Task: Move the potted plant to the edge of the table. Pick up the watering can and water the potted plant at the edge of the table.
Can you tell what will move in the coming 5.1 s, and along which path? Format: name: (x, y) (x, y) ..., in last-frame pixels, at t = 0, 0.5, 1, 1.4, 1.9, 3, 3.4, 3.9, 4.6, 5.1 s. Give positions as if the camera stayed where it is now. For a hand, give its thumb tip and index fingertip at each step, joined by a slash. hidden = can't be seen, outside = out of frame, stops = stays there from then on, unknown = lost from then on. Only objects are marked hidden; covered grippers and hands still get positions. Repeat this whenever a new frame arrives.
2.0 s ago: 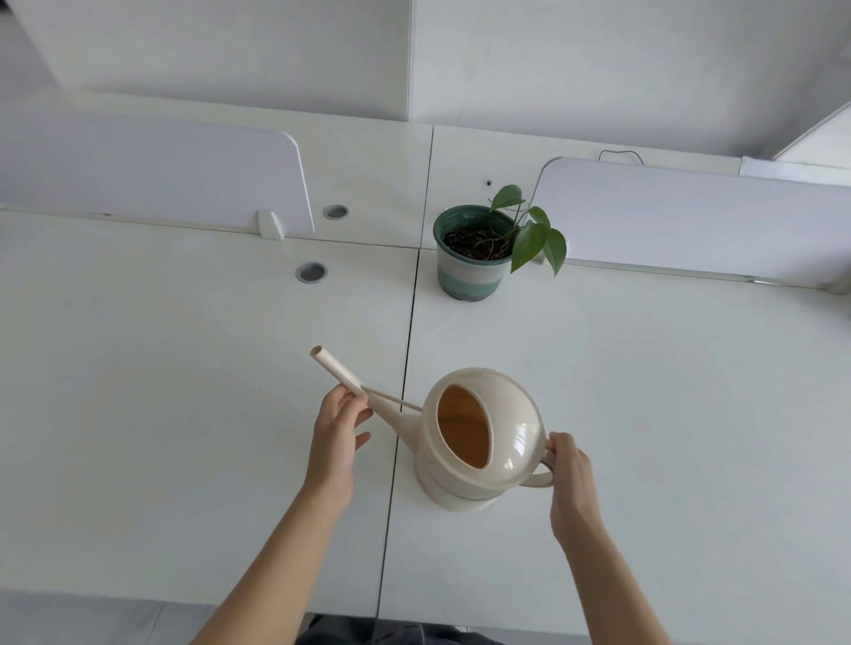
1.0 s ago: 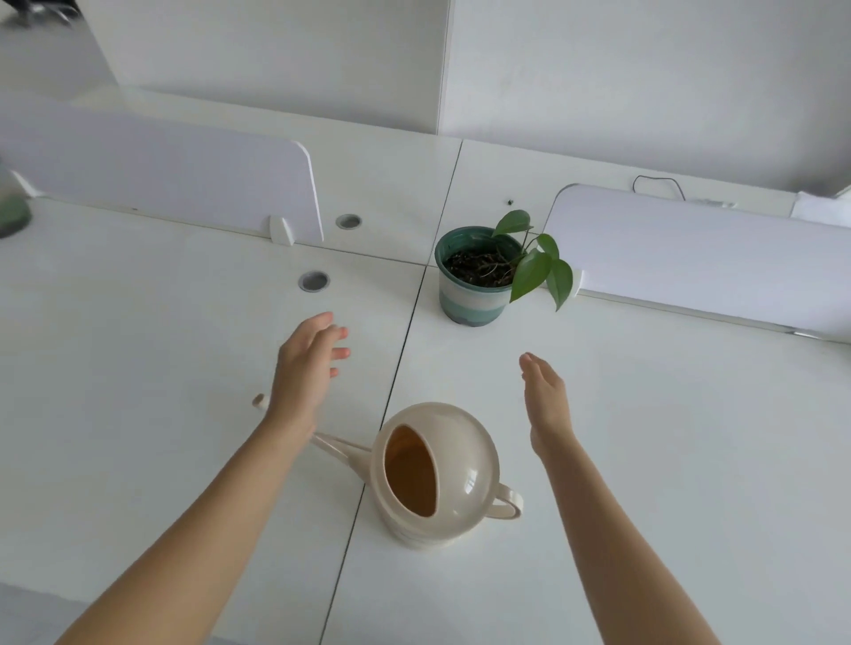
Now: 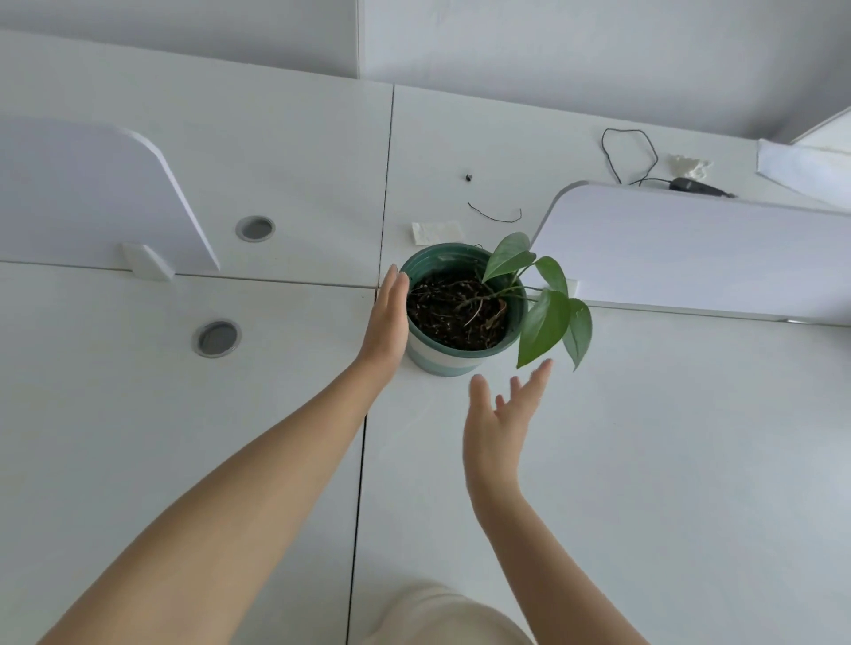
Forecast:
cream watering can: (445, 622) (445, 622) (445, 622) (445, 622) (445, 622) outside outside outside hidden hidden
left hand: (403, 271)/(397, 262) (417, 310)/(407, 294) (416, 290)/(398, 276) (362, 307)/(364, 306) outside outside outside unknown
right hand: (482, 375)/(547, 350) (517, 336)/(574, 319) (500, 347)/(527, 317) (524, 370)/(546, 338) (607, 592)/(558, 570) outside outside unknown

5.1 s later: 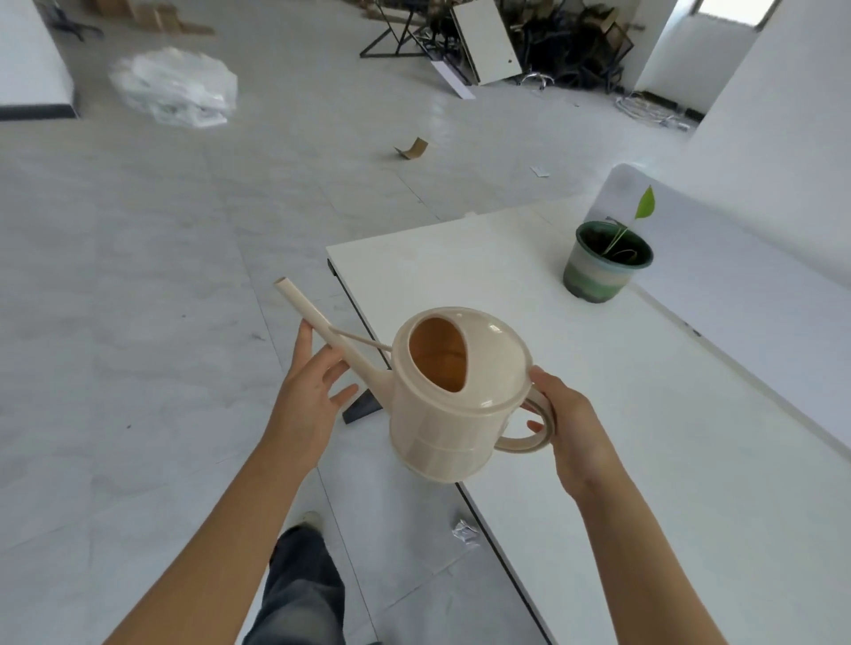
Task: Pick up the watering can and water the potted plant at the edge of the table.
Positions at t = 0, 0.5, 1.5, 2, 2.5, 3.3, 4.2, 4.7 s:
cream watering can: (456, 392) (436, 300) (566, 293) (590, 308) (599, 288) (555, 293) (494, 299) (497, 302)
left hand: (338, 339)/(313, 305) (374, 227)/(372, 200) (552, 233)/(563, 218) (588, 244)/(598, 261) (602, 254)/(599, 253) (551, 227)/(559, 228) (459, 233)/(463, 233) (495, 199)/(503, 184)
right hand: (527, 369)/(506, 386) (488, 291)/(465, 293) (593, 282)/(586, 284) (610, 270)/(613, 283) (613, 236)/(600, 226) (562, 264)/(557, 298) (525, 312)/(513, 316) (568, 285)/(564, 284)

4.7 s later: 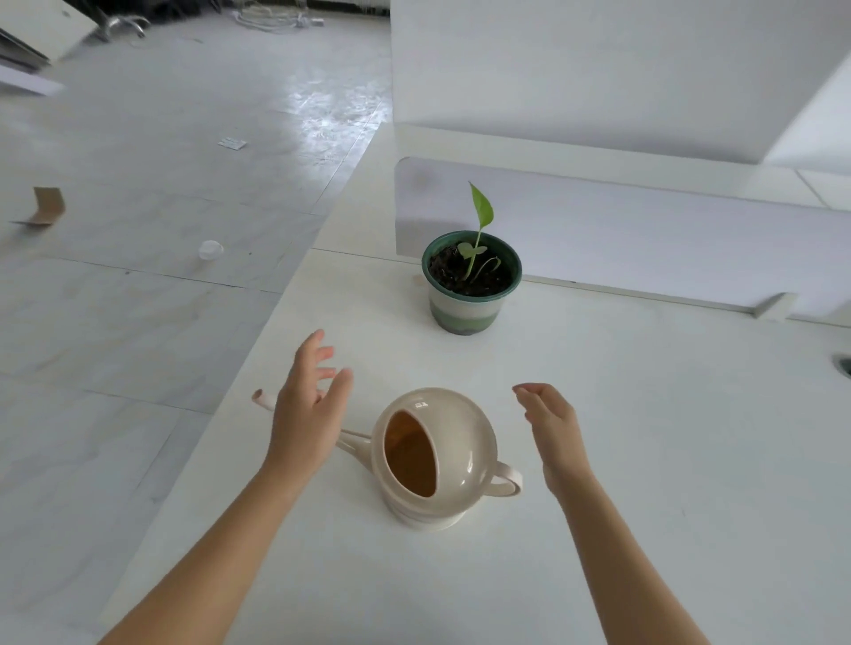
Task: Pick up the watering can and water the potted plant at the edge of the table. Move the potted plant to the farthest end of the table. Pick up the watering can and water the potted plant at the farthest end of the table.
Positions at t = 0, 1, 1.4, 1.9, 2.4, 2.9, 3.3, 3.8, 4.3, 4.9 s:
cream watering can: (432, 455) (432, 455) (432, 455) (432, 455) (432, 455) (432, 455) (439, 455) (418, 475) (470, 593) outside
left hand: (344, 364)/(326, 324) (439, 238)/(436, 252) (427, 228)/(443, 246) (419, 251)/(447, 248) (409, 246)/(400, 245) (242, 407)/(257, 392) (290, 411)/(300, 393) (281, 401)/(293, 372) (329, 433)/(352, 402) outside
right hand: (518, 392)/(509, 390) (516, 267)/(513, 267) (529, 259)/(532, 266) (519, 256)/(523, 258) (519, 259)/(533, 259) (536, 434)/(534, 413) (486, 464)/(497, 447) (452, 487)/(467, 521) outside unknown

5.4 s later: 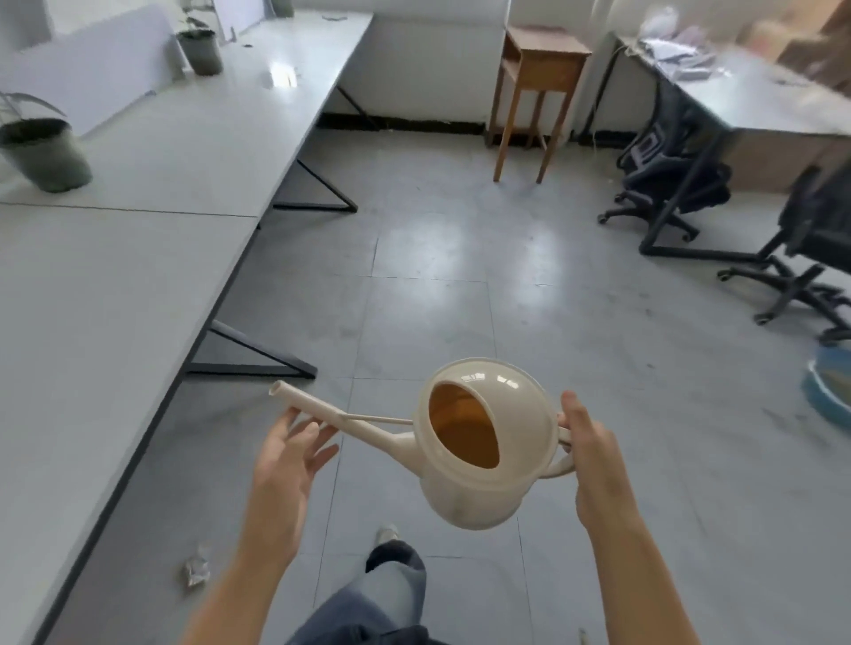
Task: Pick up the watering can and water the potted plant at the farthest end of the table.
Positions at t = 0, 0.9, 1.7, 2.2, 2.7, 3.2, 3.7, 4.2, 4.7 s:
cream watering can: (483, 440) (584, 259) (617, 167) (611, 115) (595, 78) (582, 52) (578, 41) (582, 30) (571, 26)
left hand: (317, 419)/(316, 390) (505, 201)/(508, 197) (564, 125)/(563, 126) (569, 72)/(563, 78) (561, 47)/(558, 46) (548, 26)/(548, 26) (548, 14)/(550, 14) (560, 7)/(558, 8) (546, 9)/(546, 7)
right hand: (562, 391)/(547, 429) (632, 234)/(621, 248) (652, 136)/(639, 154) (636, 94)/(626, 104) (618, 57)/(610, 65) (600, 28)/(592, 44) (595, 24)/(588, 34) (598, 12)/(595, 24) (585, 9)/(582, 13)

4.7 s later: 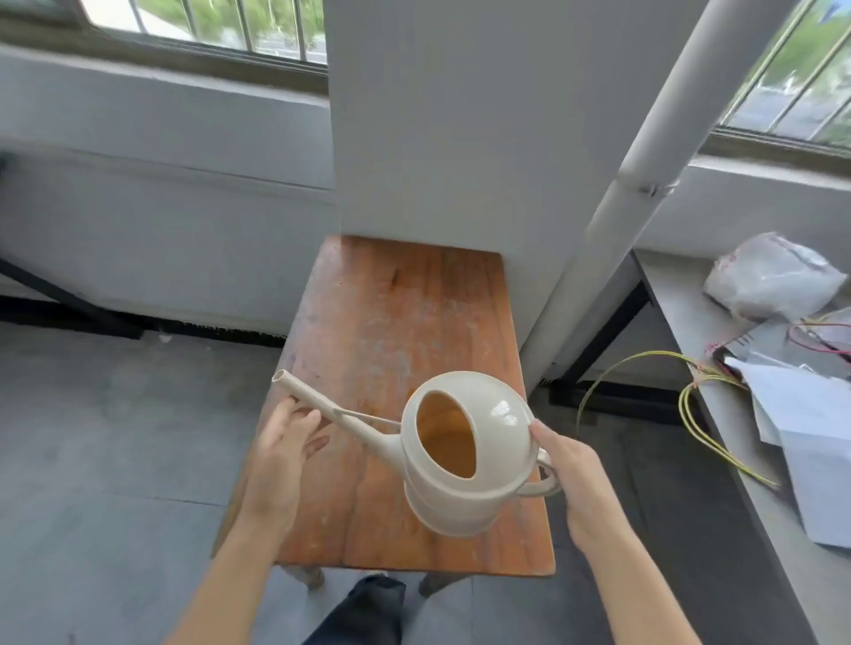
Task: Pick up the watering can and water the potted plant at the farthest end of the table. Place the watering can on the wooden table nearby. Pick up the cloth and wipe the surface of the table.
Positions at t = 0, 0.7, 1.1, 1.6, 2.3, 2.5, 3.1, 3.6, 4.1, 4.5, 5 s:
cream watering can: (465, 450) (429, 260) (427, 253) (423, 252) (423, 252) (423, 252) hidden hidden hidden hidden hidden
left hand: (323, 406)/(331, 389) (342, 223)/(341, 215) (341, 216)/(341, 202) (334, 265)/(330, 263) outside outside outside outside outside outside outside
right hand: (529, 421)/(511, 437) (471, 220)/(469, 249) (469, 214)/(459, 238) (482, 250)/(485, 269) outside/(352, 595) outside outside outside outside outside outside

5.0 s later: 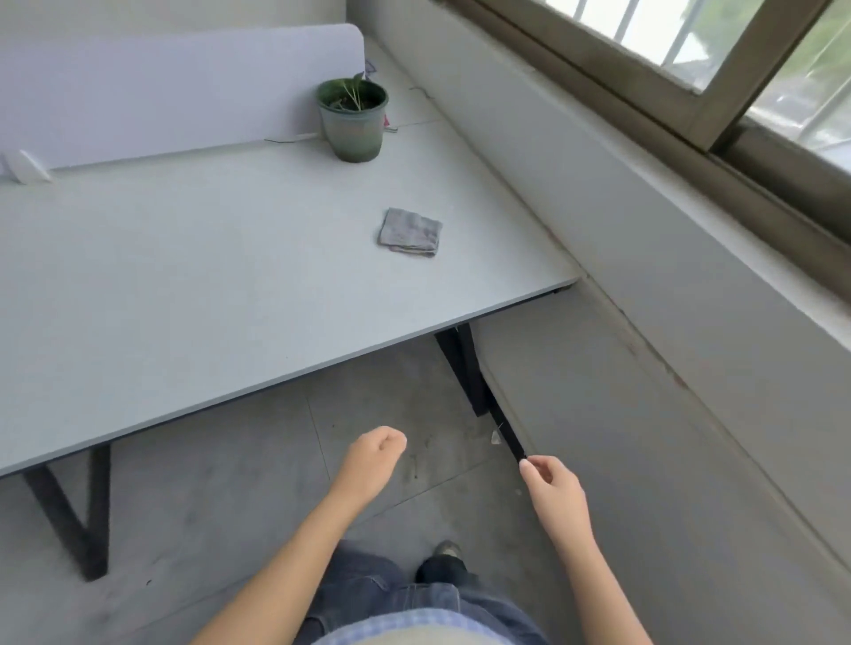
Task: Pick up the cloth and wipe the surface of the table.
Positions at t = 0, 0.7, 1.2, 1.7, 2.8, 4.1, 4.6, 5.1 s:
gray folded cloth: (410, 231) (410, 231) (419, 201) (403, 148) (418, 184) (420, 240) (441, 234) (428, 279)
left hand: (402, 440)/(412, 447) (335, 259)/(325, 258) (353, 263)/(335, 271) (349, 263)/(322, 255) (348, 263)/(319, 254) (355, 238)/(319, 241) (335, 227)/(337, 243) (364, 366)/(371, 359)
right hand: (522, 461)/(520, 459) (419, 261)/(426, 250) (407, 210)/(417, 200) (390, 157)/(396, 148) (411, 195)/(411, 187) (423, 277)/(415, 247) (445, 241)/(441, 232) (437, 287)/(425, 277)

